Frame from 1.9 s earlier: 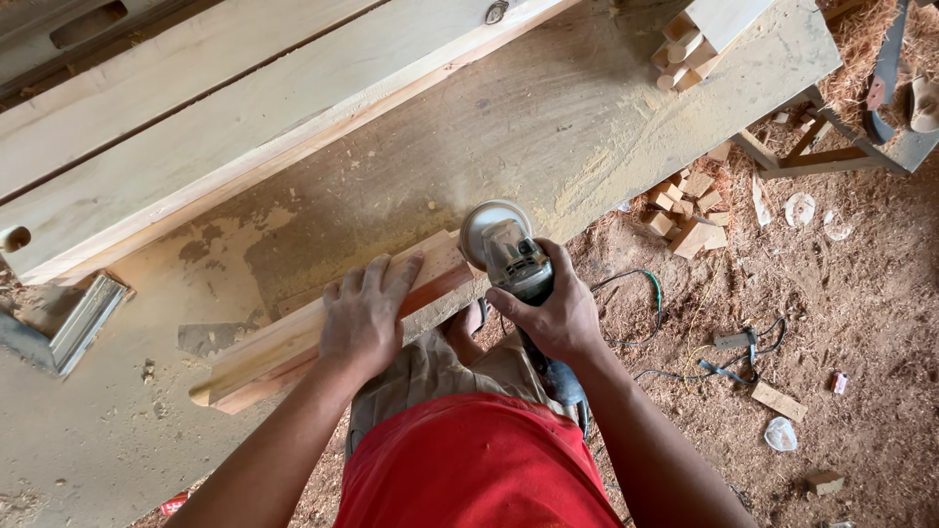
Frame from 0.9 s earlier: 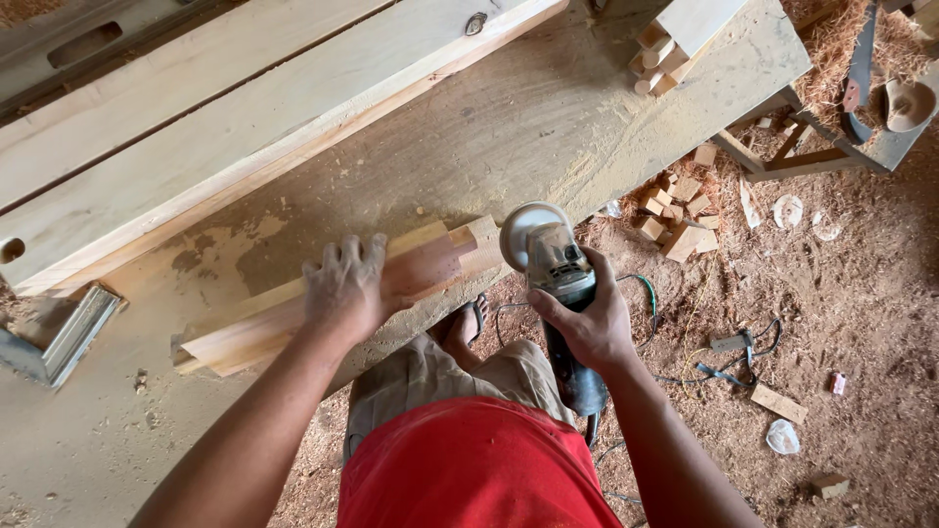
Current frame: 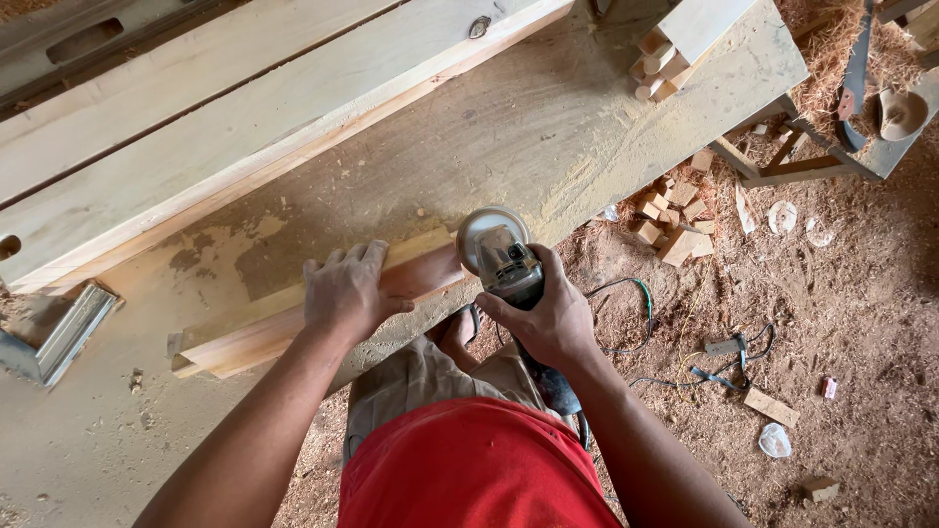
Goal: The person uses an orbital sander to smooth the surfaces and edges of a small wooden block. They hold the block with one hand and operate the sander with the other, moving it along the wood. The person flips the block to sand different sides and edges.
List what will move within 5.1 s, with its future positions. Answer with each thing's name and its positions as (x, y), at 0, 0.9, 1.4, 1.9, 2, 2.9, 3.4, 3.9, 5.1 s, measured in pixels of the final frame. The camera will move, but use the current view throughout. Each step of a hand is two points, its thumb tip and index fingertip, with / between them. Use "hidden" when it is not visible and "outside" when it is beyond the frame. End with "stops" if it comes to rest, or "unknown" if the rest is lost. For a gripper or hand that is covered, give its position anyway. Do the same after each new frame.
angle grinder with sanding disc: (518, 292) (546, 290) (517, 288) (543, 291) (542, 293) (557, 308) (535, 311) (575, 310) (532, 304)
wooden block with rounded tenons: (326, 307) (323, 302) (322, 302) (323, 303) (324, 305) (334, 315) (340, 326) (339, 320) (349, 332)
left hand: (417, 313)/(379, 247) (417, 312)/(379, 247) (417, 313)/(379, 239) (409, 305)/(377, 247) (402, 292)/(377, 246) (402, 298)/(384, 263) (418, 314)/(393, 277) (395, 320)/(400, 263) (411, 332)/(428, 277)
right hand: (480, 302)/(532, 247) (509, 294)/(560, 248) (480, 297)/(530, 245) (507, 294)/(557, 249) (504, 296)/(553, 250) (519, 309)/(571, 266) (500, 319)/(549, 267) (542, 315)/(592, 270) (497, 316)/(545, 261)

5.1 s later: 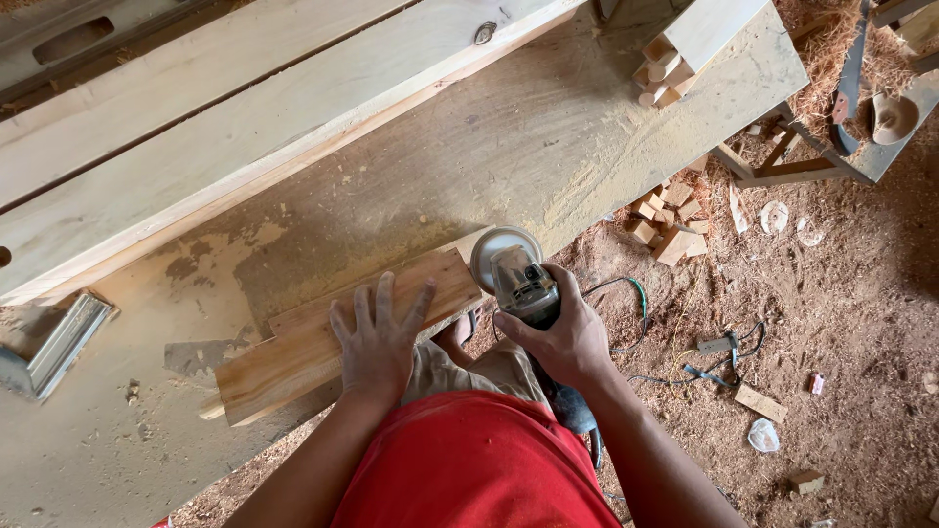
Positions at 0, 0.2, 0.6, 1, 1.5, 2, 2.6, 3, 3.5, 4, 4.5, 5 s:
angle grinder with sanding disc: (534, 309) (534, 307) (535, 307) (562, 305) (537, 304) (545, 300) (551, 299) (528, 295) (547, 300) (607, 354) (601, 346) (518, 326)
wooden block with rounded tenons: (349, 337) (349, 337) (351, 338) (351, 336) (350, 334) (351, 331) (352, 328) (338, 320) (340, 319) (350, 295) (300, 295) outside
left hand: (412, 336)/(429, 282) (407, 333)/(431, 283) (413, 335)/(432, 285) (408, 333)/(431, 284) (414, 337)/(434, 285) (403, 326)/(430, 275) (394, 318)/(428, 273) (384, 316)/(416, 260) (385, 313)/(414, 257) (373, 309)/(352, 262) (270, 351)/(228, 323) outside
right hand: (500, 322)/(546, 267) (500, 319)/(545, 266) (499, 318)/(547, 264) (526, 311)/(570, 266) (501, 314)/(546, 262) (512, 312)/(559, 261) (518, 305)/(566, 258) (493, 308)/(543, 256) (516, 304)/(563, 262) (581, 342)/(621, 310) (579, 337)/(616, 309) (492, 329)/(535, 281)

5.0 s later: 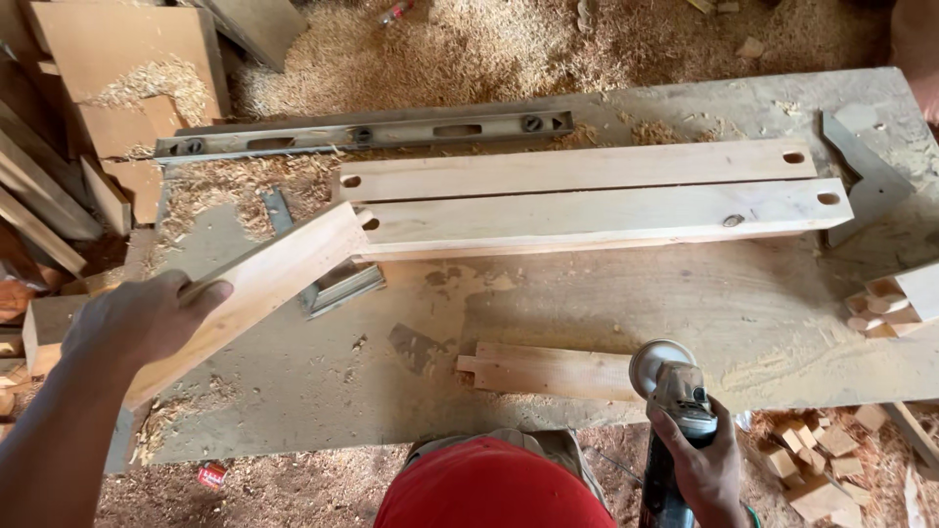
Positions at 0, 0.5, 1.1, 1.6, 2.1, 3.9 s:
angle grinder with sanding disc: (676, 431) (662, 430) (670, 439) (694, 436) (707, 391) hidden
wooden block with rounded tenons: (235, 305) (245, 211) (327, 161) (312, 167) stops
left hand: (228, 291)/(185, 311) (269, 196)/(212, 182) (347, 143)/(336, 122) (431, 48)/outside (395, 243)/(360, 220) (396, 272)/(360, 270)
right hand: (657, 418)/(700, 402) (643, 421)/(682, 407) (653, 433)/(691, 430) (668, 439)/(714, 430) (684, 398)/(733, 377) unknown

